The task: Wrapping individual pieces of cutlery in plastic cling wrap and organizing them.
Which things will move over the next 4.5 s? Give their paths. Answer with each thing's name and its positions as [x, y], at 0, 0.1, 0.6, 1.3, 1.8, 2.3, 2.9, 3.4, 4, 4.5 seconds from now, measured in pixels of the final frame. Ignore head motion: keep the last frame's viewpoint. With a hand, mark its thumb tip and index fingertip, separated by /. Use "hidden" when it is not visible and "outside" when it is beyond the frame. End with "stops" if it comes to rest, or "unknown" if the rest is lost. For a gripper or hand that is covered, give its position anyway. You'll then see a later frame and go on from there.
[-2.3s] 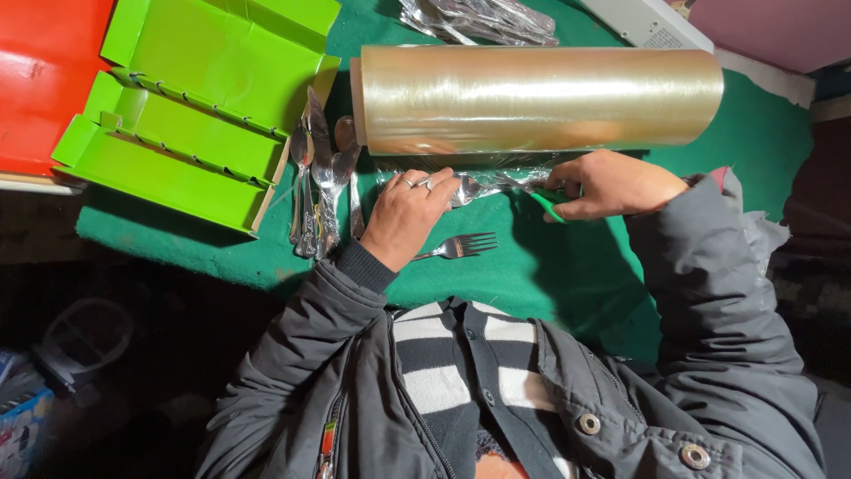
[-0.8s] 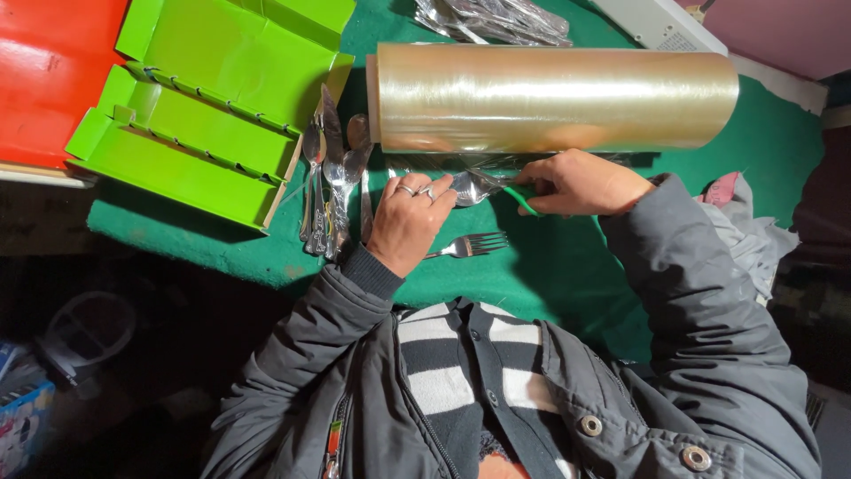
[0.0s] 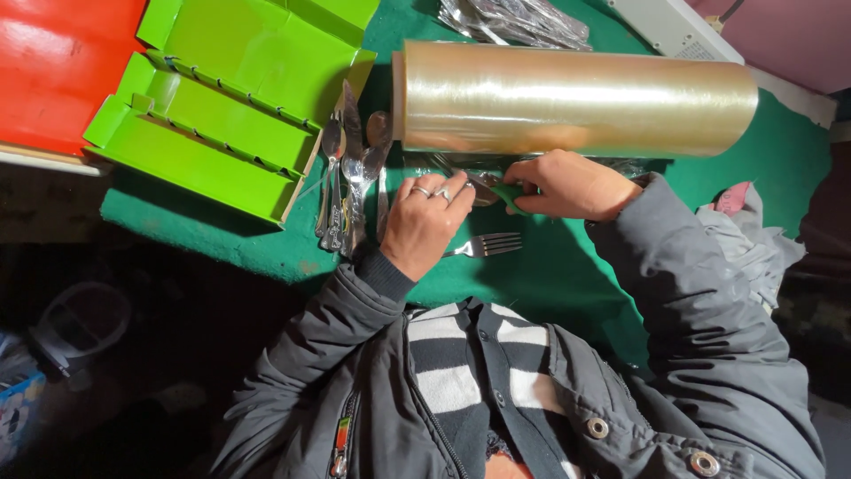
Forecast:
green-handled scissors: [497, 190] [498, 190] [491, 195] [495, 195] [489, 192] [472, 193] [459, 191] [454, 191] [513, 231] [583, 252]
left hand: [461, 208]/[464, 190] [456, 208]/[455, 187] [447, 215]/[440, 208] [450, 214]/[439, 208] [448, 213]/[439, 209] [444, 214]/[436, 213] [439, 213]/[433, 214] [439, 212]/[435, 211] [446, 215]/[439, 208] [453, 211]/[444, 198]
right hand: [514, 211]/[511, 187] [515, 212]/[511, 186] [510, 212]/[508, 190] [514, 212]/[514, 190] [508, 210]/[505, 188] [493, 210]/[486, 190] [481, 209]/[479, 190] [476, 210]/[476, 191] [534, 249]/[527, 224] [601, 277]/[600, 251]

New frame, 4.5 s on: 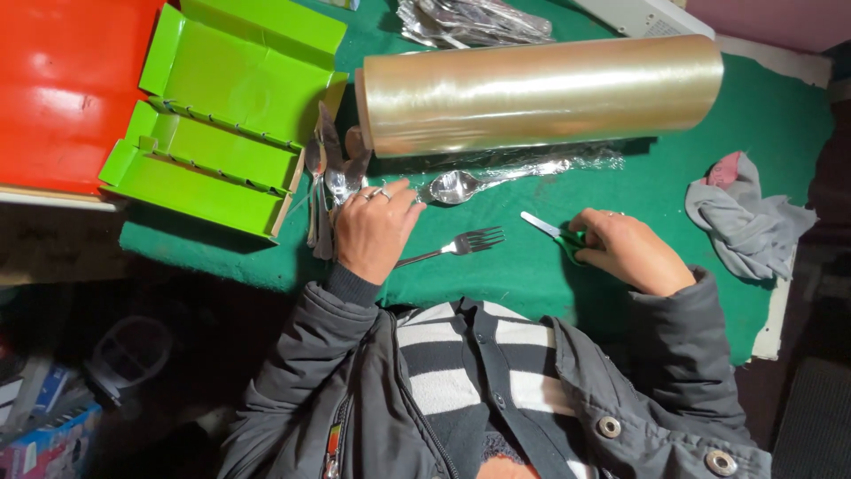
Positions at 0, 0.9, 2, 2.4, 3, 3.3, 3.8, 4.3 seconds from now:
metal spoon in cling wrap: [489, 180] [470, 178] [472, 220] [468, 204] [474, 215] [467, 205] [471, 198] [460, 211]
left hand: [422, 211]/[411, 200] [422, 201]/[426, 196] [466, 206]/[483, 182] [465, 182]/[463, 176] [466, 222]/[477, 170] [471, 217]/[465, 167] [470, 213]/[464, 194] [460, 225]/[465, 213]
right hand: [581, 255]/[576, 230] [472, 192]/[467, 176] [488, 225]/[478, 234] [474, 207]/[460, 208] [482, 216]/[465, 226] [479, 221]/[465, 214] [478, 220]/[494, 193] [474, 227]/[480, 167]

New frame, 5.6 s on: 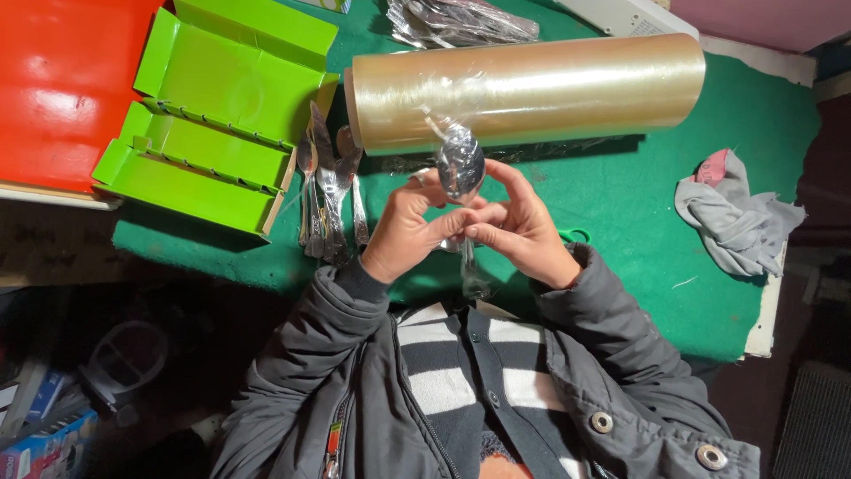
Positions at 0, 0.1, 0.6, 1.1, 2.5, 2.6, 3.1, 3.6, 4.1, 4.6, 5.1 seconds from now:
metal spoon in cling wrap: [465, 202] [467, 202] [453, 203] [444, 190] [406, 167] [405, 166] [413, 168] [444, 186] [435, 180] [456, 194] [440, 187]
left hand: [472, 215]/[471, 207] [467, 219]/[478, 215] [463, 208]/[464, 210] [455, 195]/[452, 192] [419, 175]/[424, 168] [419, 176]/[422, 169] [425, 180]/[427, 172] [459, 201]/[461, 195] [448, 193]/[449, 187] [461, 211]/[468, 207] [452, 201]/[455, 190]
right hand: [473, 230]/[479, 161] [475, 232]/[476, 164] [475, 234]/[472, 167] [469, 234]/[482, 159] [489, 243]/[489, 173] [487, 240]/[488, 177] [491, 253]/[485, 189] [476, 236]/[462, 236] [475, 246]/[464, 232] [513, 250]/[454, 254] [483, 245]/[472, 247]

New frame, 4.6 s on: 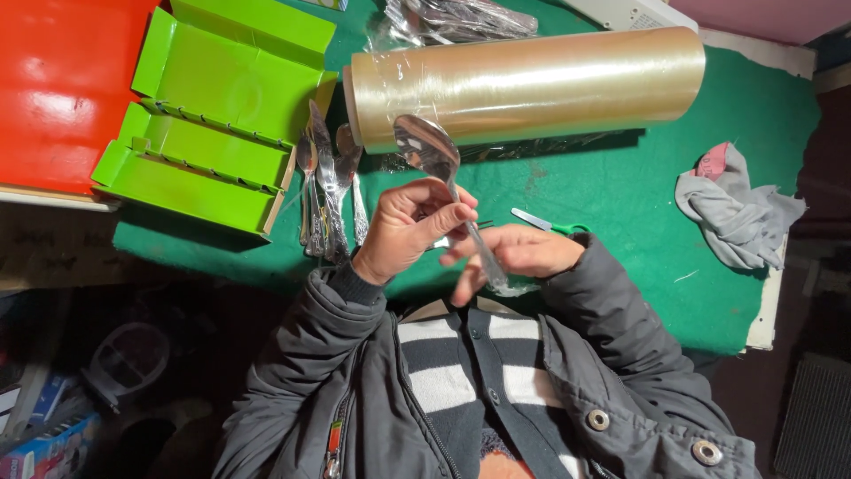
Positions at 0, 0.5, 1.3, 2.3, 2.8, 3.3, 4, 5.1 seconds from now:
metal spoon in cling wrap: [453, 193] [438, 187] [432, 173] [371, 155] [429, 251] [429, 208] [460, 181] [459, 182]
left hand: [459, 210]/[466, 206] [450, 200]/[453, 189] [454, 197]/[459, 192] [413, 175]/[416, 167] [449, 263]/[464, 232] [462, 230]/[463, 217] [470, 216]/[473, 202] [471, 213]/[472, 201]
right hand: [511, 250]/[453, 253] [482, 244]/[471, 246] [488, 222]/[478, 210] [510, 220]/[506, 208] [502, 223]/[478, 216] [481, 238]/[463, 222] [480, 240]/[454, 247] [475, 241]/[463, 244]

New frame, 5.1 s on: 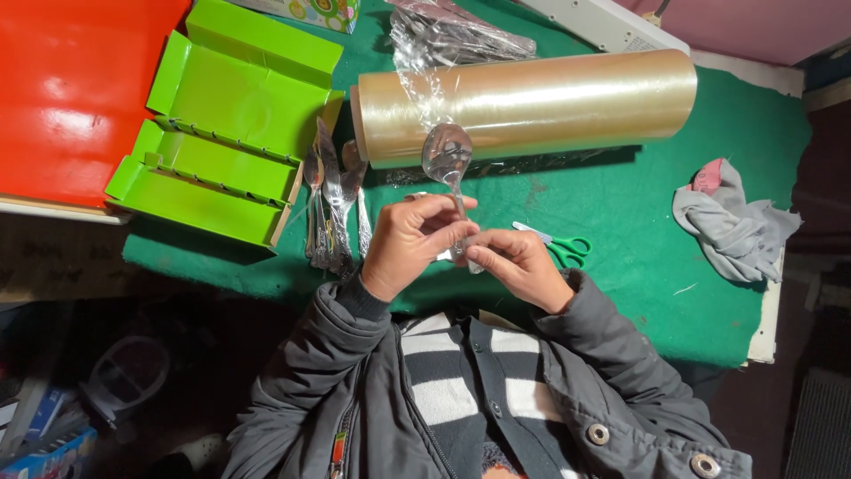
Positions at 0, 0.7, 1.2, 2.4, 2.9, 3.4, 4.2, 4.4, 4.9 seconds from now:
metal spoon in cling wrap: [456, 194] [460, 209] [437, 199] [440, 198] [445, 196] [464, 211] [437, 187] [443, 182] [446, 184]
left hand: [468, 224]/[469, 212] [468, 222]/[461, 221] [443, 207]/[449, 208] [449, 204]/[451, 205] [456, 204]/[456, 203] [471, 221]/[469, 220] [439, 196]/[448, 186] [446, 208]/[460, 200] [467, 224]/[471, 221]
right hand: [473, 251]/[461, 254] [475, 248]/[469, 242] [494, 255]/[475, 268] [494, 242]/[476, 256] [474, 251]/[481, 260] [472, 245]/[475, 247] [488, 239]/[474, 230] [493, 238]/[478, 228] [488, 239]/[487, 227]

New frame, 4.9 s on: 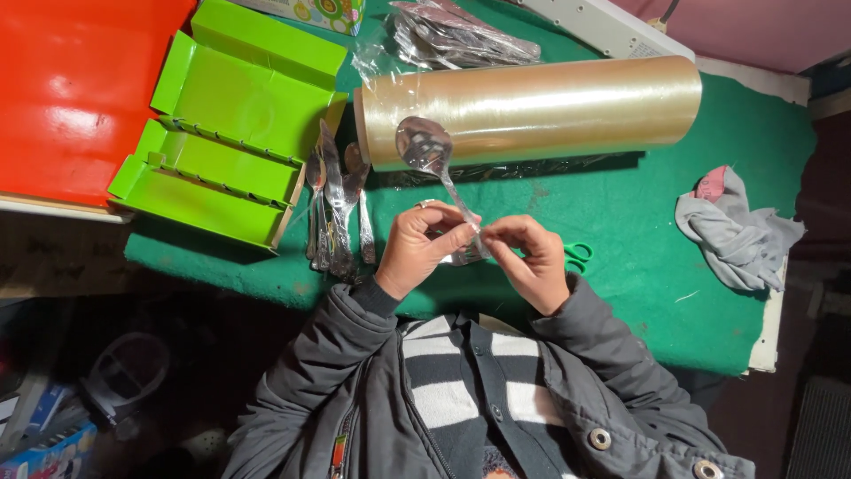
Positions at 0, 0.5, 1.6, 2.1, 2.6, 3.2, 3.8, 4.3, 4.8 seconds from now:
metal spoon in cling wrap: [449, 188] [430, 188] [417, 186] [426, 185] [440, 175] [435, 190] [442, 218] [469, 225] [468, 230]
left hand: [470, 228]/[474, 225] [470, 219]/[461, 222] [452, 213]/[455, 184] [453, 204]/[461, 198] [465, 221]/[471, 203] [427, 188]/[452, 189] [448, 216]/[460, 231] [474, 235]/[473, 238] [473, 238]/[465, 248]
right hand: [491, 243]/[490, 231] [479, 242]/[498, 237] [484, 242]/[470, 232] [469, 242]/[461, 256] [478, 240]/[461, 257] [478, 253]/[466, 277] [502, 235]/[480, 206] [483, 214]/[481, 227] [514, 202]/[497, 192]

